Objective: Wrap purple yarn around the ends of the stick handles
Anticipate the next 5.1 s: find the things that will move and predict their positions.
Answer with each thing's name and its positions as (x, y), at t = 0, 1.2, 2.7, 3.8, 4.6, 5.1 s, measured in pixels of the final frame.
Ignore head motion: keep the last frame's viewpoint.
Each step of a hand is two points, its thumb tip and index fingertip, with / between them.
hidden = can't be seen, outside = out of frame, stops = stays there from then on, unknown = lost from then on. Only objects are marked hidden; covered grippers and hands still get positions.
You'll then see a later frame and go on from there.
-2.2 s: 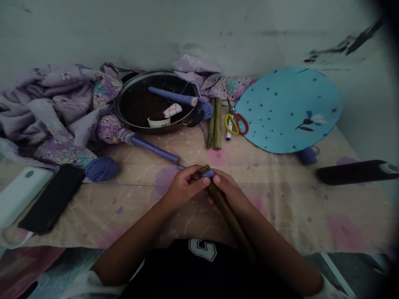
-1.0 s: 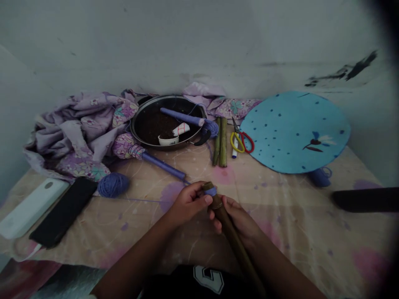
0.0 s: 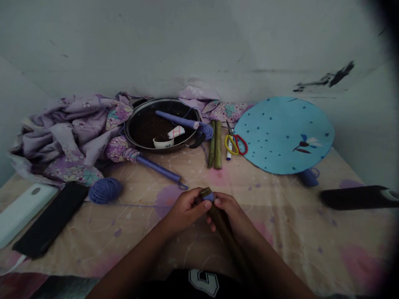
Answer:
left hand: (213, 203)/(212, 204) (204, 192)/(206, 188) (205, 198)/(207, 193) (208, 195)/(206, 197) (209, 195)/(209, 196) (208, 202)/(212, 198)
right hand: (211, 199)/(207, 205) (209, 204)/(209, 202) (217, 196)/(207, 202) (209, 205)/(209, 200) (209, 207)/(211, 200) (216, 197)/(207, 205)

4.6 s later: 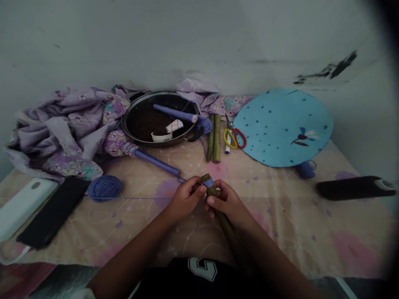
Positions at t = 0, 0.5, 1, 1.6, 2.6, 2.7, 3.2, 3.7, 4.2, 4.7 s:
left hand: (207, 187)/(208, 188) (207, 193)/(210, 190) (207, 192)/(207, 190) (206, 191)/(206, 186) (206, 191)/(207, 191) (205, 190)/(206, 193) (206, 191)/(209, 195) (206, 188)/(208, 191) (210, 197)/(213, 189) (206, 191)/(207, 186)
right hand: (207, 198)/(210, 192) (215, 188)/(205, 196) (215, 189)/(209, 196) (214, 192)/(211, 190) (213, 185)/(214, 191) (214, 185)/(214, 191) (216, 186)/(207, 197) (210, 189)/(212, 191) (215, 186)/(208, 198) (211, 194)/(211, 194)

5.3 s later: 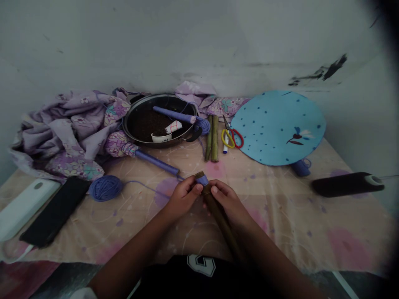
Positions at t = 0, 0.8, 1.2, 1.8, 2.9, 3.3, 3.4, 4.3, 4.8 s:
right hand: (210, 186)/(205, 189) (206, 186)/(206, 189) (211, 186)/(206, 193) (210, 188)/(206, 191) (210, 186)/(206, 194) (212, 190)/(207, 188) (209, 194)/(208, 187) (213, 192)/(206, 188) (213, 193)/(203, 195)

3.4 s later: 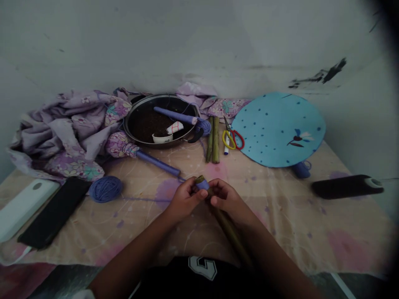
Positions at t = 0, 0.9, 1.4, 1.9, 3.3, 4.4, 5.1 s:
right hand: (211, 196)/(210, 189) (215, 193)/(208, 190) (215, 194)/(204, 197) (208, 199)/(208, 193) (207, 190)/(207, 196) (208, 187)/(207, 197) (213, 191)/(206, 196)

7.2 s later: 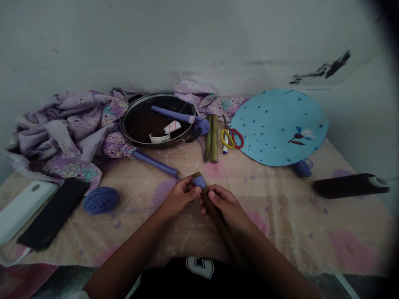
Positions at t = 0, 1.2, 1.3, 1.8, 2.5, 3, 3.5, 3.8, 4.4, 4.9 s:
bamboo stick with purple yarn band: (221, 224) (223, 227) (223, 226) (222, 225) (223, 228) (223, 228) (221, 227) (222, 226) (222, 226) (228, 229)
large purple yarn ball: (102, 200) (102, 200) (102, 200) (102, 200) (102, 200) (102, 200) (102, 200) (102, 200) (102, 200) (105, 211)
left hand: (202, 190)/(200, 188) (205, 194)/(208, 193) (205, 192)/(206, 192) (202, 193)/(205, 189) (206, 194)/(206, 192) (205, 193)/(206, 192) (204, 190)/(204, 189) (202, 193)/(204, 193) (201, 190)/(201, 193) (204, 201)/(205, 194)

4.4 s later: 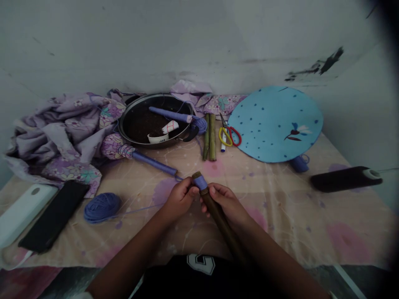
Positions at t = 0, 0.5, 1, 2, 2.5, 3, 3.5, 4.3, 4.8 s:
bamboo stick with purple yarn band: (221, 223) (227, 225) (216, 217) (217, 217) (216, 217) (221, 219) (222, 223) stops
large purple yarn ball: (102, 208) (105, 210) (105, 210) (115, 212) (119, 216) stops
left hand: (200, 188)/(200, 191) (203, 198)/(204, 191) (194, 186)/(191, 183) (195, 190)/(197, 180) (193, 187)/(197, 180) (195, 187)/(193, 182) (202, 194)/(206, 194) (203, 193)/(206, 189) (204, 192)/(205, 190)
right hand: (209, 188)/(204, 196) (208, 185)/(202, 201) (204, 202)/(205, 194) (208, 190)/(199, 199) (208, 190)/(201, 201) (209, 190)/(205, 199) (210, 187)/(202, 203) (210, 190)/(205, 189) (209, 191)/(207, 191)

